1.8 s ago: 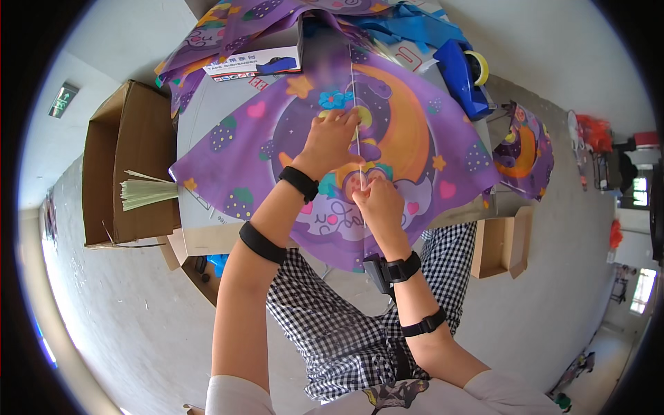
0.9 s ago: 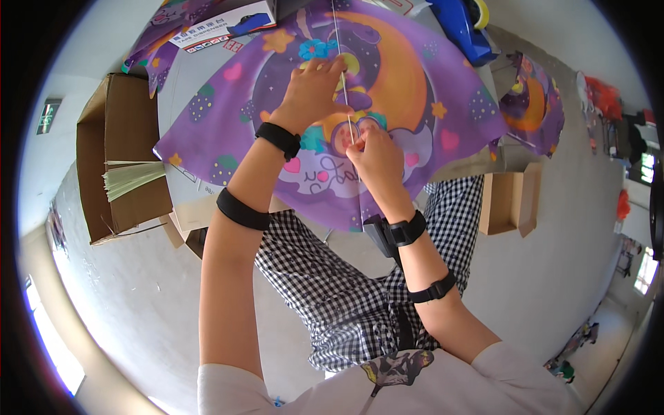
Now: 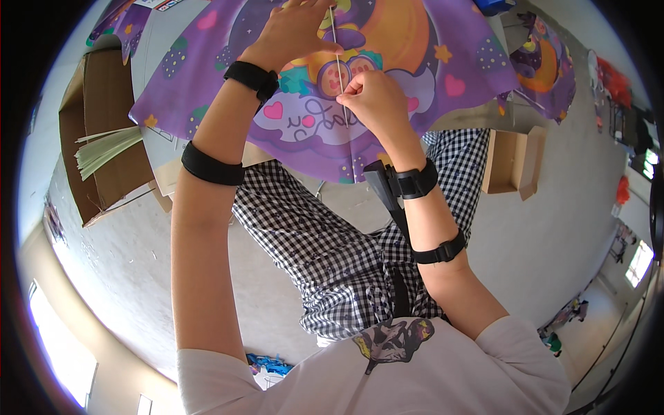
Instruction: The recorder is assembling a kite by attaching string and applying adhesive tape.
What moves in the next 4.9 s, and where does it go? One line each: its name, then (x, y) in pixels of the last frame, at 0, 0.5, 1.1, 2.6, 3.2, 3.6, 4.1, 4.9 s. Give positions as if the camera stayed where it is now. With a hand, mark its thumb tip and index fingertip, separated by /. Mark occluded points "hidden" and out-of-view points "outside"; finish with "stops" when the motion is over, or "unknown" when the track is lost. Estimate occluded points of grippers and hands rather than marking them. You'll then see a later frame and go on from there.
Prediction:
left hand: (337, 49)/outside (337, 48)/outside (338, 50)/outside (330, 56)/outside (332, 51)/outside (316, 31)/outside (277, 65)/(268, 20) (349, 234)/(363, 181)
right hand: (342, 99)/(353, 104) (342, 98)/(353, 103) (343, 97)/(354, 102) (402, 85)/(416, 62) (403, 85)/(416, 62) (404, 86)/(417, 62) (403, 86)/(415, 62) outside

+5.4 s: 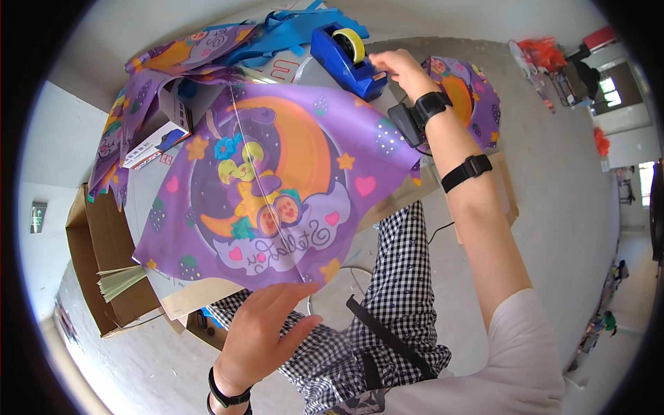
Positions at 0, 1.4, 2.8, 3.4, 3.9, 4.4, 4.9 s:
strip of clear tape: (368, 62) hidden hidden hidden hidden (280, 207) (278, 202)
left hand: (316, 321)/(314, 288) (346, 89)/(346, 96) (294, 40)/(311, 31) unknown
right hand: (365, 55)/(367, 61) (486, 278)/(491, 284) (475, 294)/(478, 292) (353, 317)/(341, 301) (367, 309)/(369, 301) (372, 313)/(377, 305) (352, 302)/(360, 291)

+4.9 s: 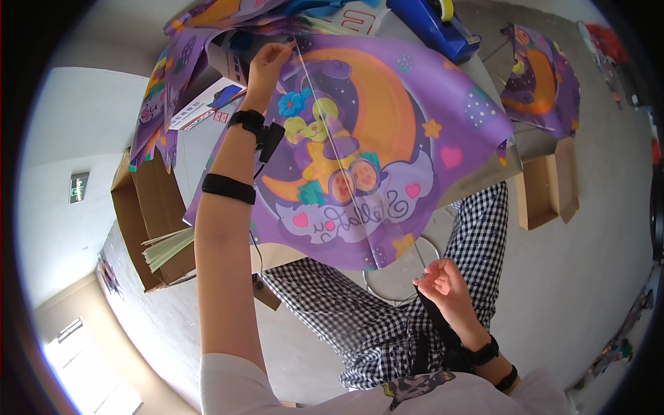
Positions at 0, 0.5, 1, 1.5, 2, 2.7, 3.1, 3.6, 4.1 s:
strip of clear tape: (353, 166) (349, 161) (353, 163) (352, 166) (357, 174) (346, 170) (333, 157) (330, 158) (339, 159)
left hand: (288, 49)/(289, 49) (285, 47)/(287, 48) (269, 54)/(270, 56) (269, 53)/(271, 55) (273, 40)/(278, 42) (274, 36)/(278, 36) (278, 45)/(278, 46) stops
right hand: (419, 283)/(428, 272) (410, 280)/(417, 268) (416, 269)/(425, 256) (419, 273)/(427, 259) (410, 270)/(414, 258) (392, 262)/(399, 254) (388, 270)/(394, 258) (390, 268)/(395, 256) (394, 267)/(399, 255)

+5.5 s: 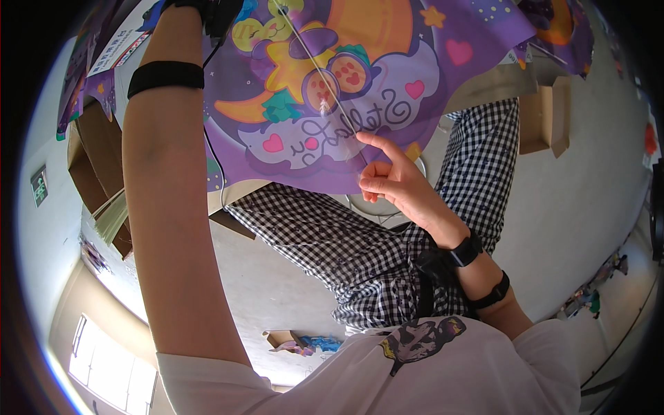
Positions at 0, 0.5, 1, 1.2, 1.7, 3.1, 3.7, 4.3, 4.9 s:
strip of clear tape: (314, 67) (314, 66) (315, 57) (291, 59) (301, 58) (312, 57) (316, 56) (306, 59) (308, 61)
right hand: (361, 183)/(356, 138) (355, 184)/(350, 143) (355, 176)/(351, 142) (347, 176)/(340, 148) (358, 165)/(349, 146) (361, 148)/(369, 141) (356, 144)/(370, 135) (354, 144)/(375, 128) (355, 138)/(373, 129)

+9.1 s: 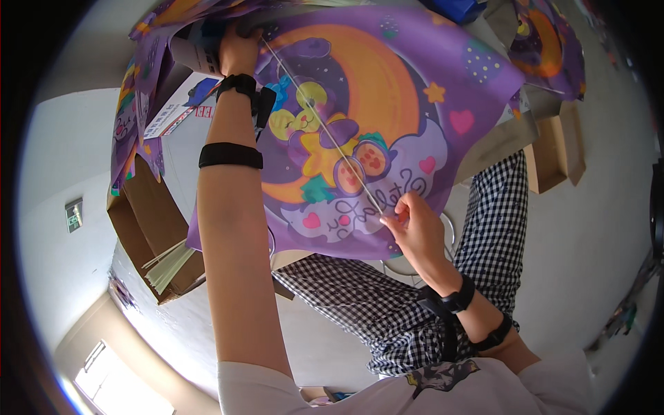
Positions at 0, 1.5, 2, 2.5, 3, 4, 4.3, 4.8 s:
purple cartoon kite sheet: (336, 143) (336, 143) (327, 136) (342, 171) (382, 180) (479, 414) outside outside
thin white kite rod: (328, 134) (328, 134) (323, 129) (332, 161) (375, 175) outside outside outside
strip of clear tape: (333, 141) (344, 141) (327, 136) (337, 168) (365, 162) outside outside outside
left hand: (262, 27)/(241, 17) (255, 29)/(242, 25) (262, 30)/(238, 24) (247, 47)/(240, 53) (297, 47)/(290, 50) outside outside outside
right hand: (387, 219)/(403, 213) (390, 229)/(387, 233) (339, 146)/(321, 119) (357, 189)/(341, 160) (396, 148)/(397, 100) unknown

